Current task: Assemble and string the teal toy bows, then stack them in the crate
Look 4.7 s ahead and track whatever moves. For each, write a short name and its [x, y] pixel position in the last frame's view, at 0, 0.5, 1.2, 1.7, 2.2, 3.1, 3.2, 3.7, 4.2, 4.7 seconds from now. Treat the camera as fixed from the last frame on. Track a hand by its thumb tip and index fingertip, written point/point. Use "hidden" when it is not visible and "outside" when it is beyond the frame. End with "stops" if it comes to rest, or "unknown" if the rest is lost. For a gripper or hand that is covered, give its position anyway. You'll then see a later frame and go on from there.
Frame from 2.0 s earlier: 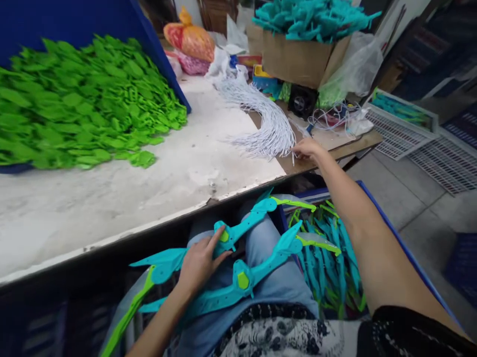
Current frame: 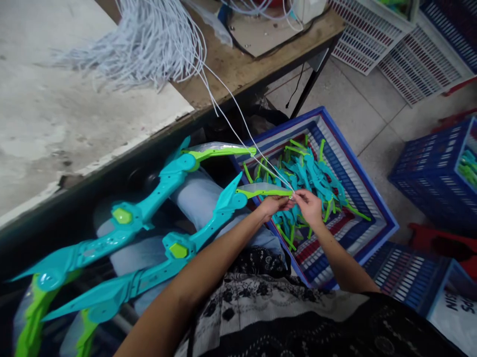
teal toy bow with green tips: [124, 215] [124, 215] [124, 215] [124, 215] [120, 215] [129, 215] [130, 213] [166, 198] [160, 195] [155, 202]
white bowstring: [253, 154] [274, 218] [217, 262] stops
white bowstring: [246, 129] [250, 126] [244, 113] [252, 142] [250, 143] [83, 229] [77, 239] [57, 274] [21, 311] [12, 313]
left hand: [292, 198]/[292, 200] [242, 240]/[236, 252] [177, 213]/[186, 208] [246, 161]/[249, 156] [253, 158]/[254, 156] unknown
right hand: [295, 193]/[295, 194] [296, 195]/[298, 196] [275, 158]/[280, 160] [253, 147]/[254, 150] [253, 147]/[253, 150] [258, 156]/[262, 129] [257, 154]/[259, 133] [128, 243]/[107, 241] [136, 223]/[112, 221] [138, 222]/[115, 219]

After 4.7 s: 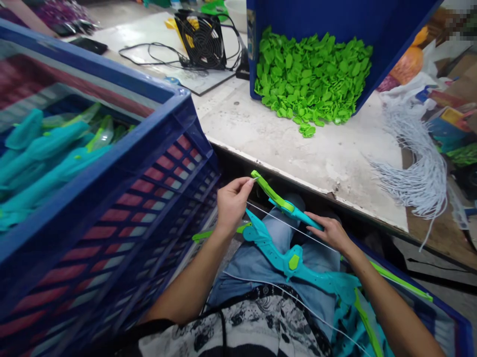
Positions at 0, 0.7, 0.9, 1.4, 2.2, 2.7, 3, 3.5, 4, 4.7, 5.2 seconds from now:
teal toy bow with green tips: [320, 228] [322, 231] [323, 233] [304, 221] [321, 233] [327, 234] [331, 238] [333, 235] [333, 236] [333, 234] [332, 232]
white bowstring: [302, 233] [302, 233] [307, 241] [288, 238] [293, 235] [300, 237] [304, 240] [339, 269] [338, 269] [340, 268] [344, 273]
left hand: [253, 180]/[254, 181] [262, 182]/[253, 173] [259, 183]/[257, 179] [256, 188]/[257, 184] [256, 179]/[258, 183] [256, 179]/[258, 183] [259, 181]/[258, 186] [258, 183]/[254, 187] [263, 192]/[263, 190] [264, 185]/[262, 186] [261, 188]/[264, 188]
right hand: [308, 227]/[303, 213] [307, 228]/[302, 214] [308, 228]/[304, 213] [258, 183]/[257, 184] [249, 193]/[248, 195] [259, 184]/[257, 186] [258, 187]/[253, 181] [259, 187]/[253, 188] [265, 188]/[259, 192] [265, 185]/[261, 187] [266, 187]/[264, 191]

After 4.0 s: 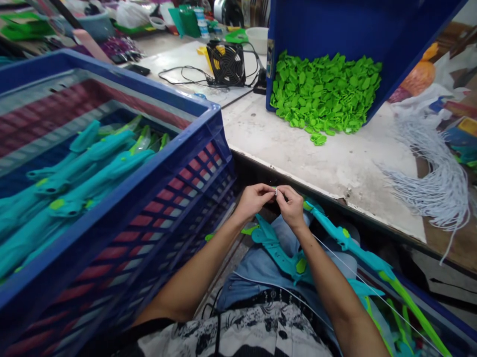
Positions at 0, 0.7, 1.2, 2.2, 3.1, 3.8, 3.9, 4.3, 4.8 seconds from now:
teal toy bow with green tips: [300, 266] [300, 266] [300, 266] [300, 266] [303, 261] [306, 303] [307, 307] [306, 306] [299, 317]
white bowstring: [294, 296] [294, 296] [294, 296] [294, 296] [274, 291] [265, 337] [264, 338] [265, 329] [268, 324]
white bowstring: [350, 270] [352, 268] [356, 274] [352, 279] [326, 277] stops
left hand: [277, 193]/[276, 192] [278, 187]/[276, 189] [275, 190]/[277, 191] [272, 196]/[276, 199] [250, 268]/[247, 272] [230, 229]/[229, 231] [231, 218]/[230, 221] [234, 211]/[234, 216] [239, 212]/[239, 204]
right hand: [279, 190]/[273, 193] [278, 188]/[275, 189] [279, 189]/[276, 194] [278, 195]/[274, 199] [247, 235]/[240, 220] [257, 248]/[252, 231] [257, 248]/[251, 230] [256, 247]/[251, 230] [254, 241]/[252, 225]

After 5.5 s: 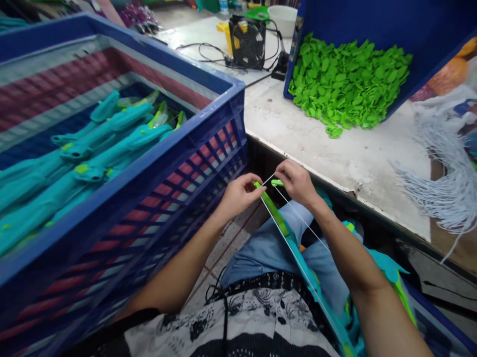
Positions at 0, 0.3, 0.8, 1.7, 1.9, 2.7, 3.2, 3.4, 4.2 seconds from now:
teal toy bow with green tips: [350, 230] [350, 230] [350, 230] [350, 230] [350, 230] [350, 230] [350, 230] [351, 236] [328, 244]
teal toy bow with green tips: [313, 285] [323, 282] [324, 283] [334, 290] [334, 289] [327, 290] [333, 290] [325, 285] [318, 263]
white bowstring: [298, 268] [312, 276] [316, 275] [331, 279] [328, 280] [305, 279] [321, 285] [321, 285] [322, 232]
white bowstring: [317, 236] [317, 236] [317, 236] [317, 236] [317, 236] [317, 236] [317, 236] [337, 257] [331, 214]
left hand: [266, 188]/[263, 185] [278, 186]/[281, 189] [274, 171]/[270, 172] [290, 182]/[290, 184] [293, 187]/[291, 187] [281, 190]/[283, 191] [287, 194]/[287, 176] [260, 195]/[260, 181] [297, 246]/[306, 235]
right hand: [281, 168]/[281, 173] [323, 146]/[320, 150] [279, 181]/[276, 184] [289, 178]/[283, 182] [293, 180]/[289, 186] [289, 192]/[282, 193] [304, 200]/[300, 200] [326, 222]/[333, 212] [329, 233]/[321, 227]

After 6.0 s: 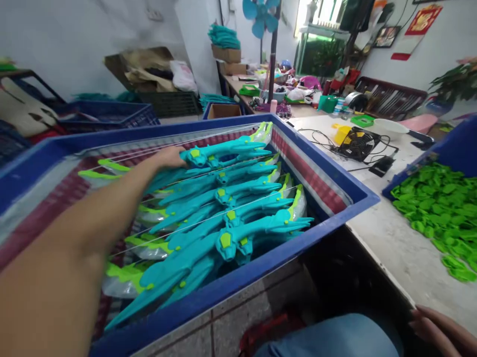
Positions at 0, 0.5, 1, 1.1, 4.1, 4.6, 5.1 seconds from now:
teal toy bow with green tips: [212, 159] [210, 163] [225, 196] [227, 201] hidden hidden hidden
teal toy bow with green tips: [195, 157] [193, 158] [205, 195] [206, 200] hidden hidden hidden
white bowstring: [175, 148] [185, 144] [207, 176] [208, 180] hidden hidden hidden
white bowstring: [194, 142] [199, 147] [216, 175] [217, 181] hidden hidden hidden
left hand: [191, 165]/[189, 157] [187, 167]/[187, 158] [199, 205]/[201, 196] [203, 215]/[204, 206] unknown

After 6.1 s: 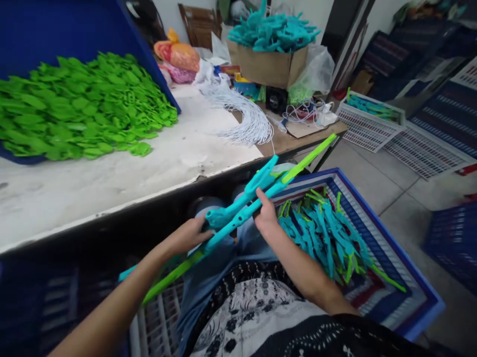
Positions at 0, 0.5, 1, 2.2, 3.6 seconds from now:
teal toy bow with green tips: [216, 218] hidden hidden [217, 209] [219, 207]
teal toy bow with green tips: [240, 218] [246, 239] [237, 240] [237, 249] [237, 249]
small green plastic cap: hidden hidden hidden [143, 149] [220, 204]
right hand: [258, 189]/[257, 187] [262, 218]/[258, 214] [257, 220]/[257, 217] [147, 153]/[143, 148] [216, 205]/[221, 203]

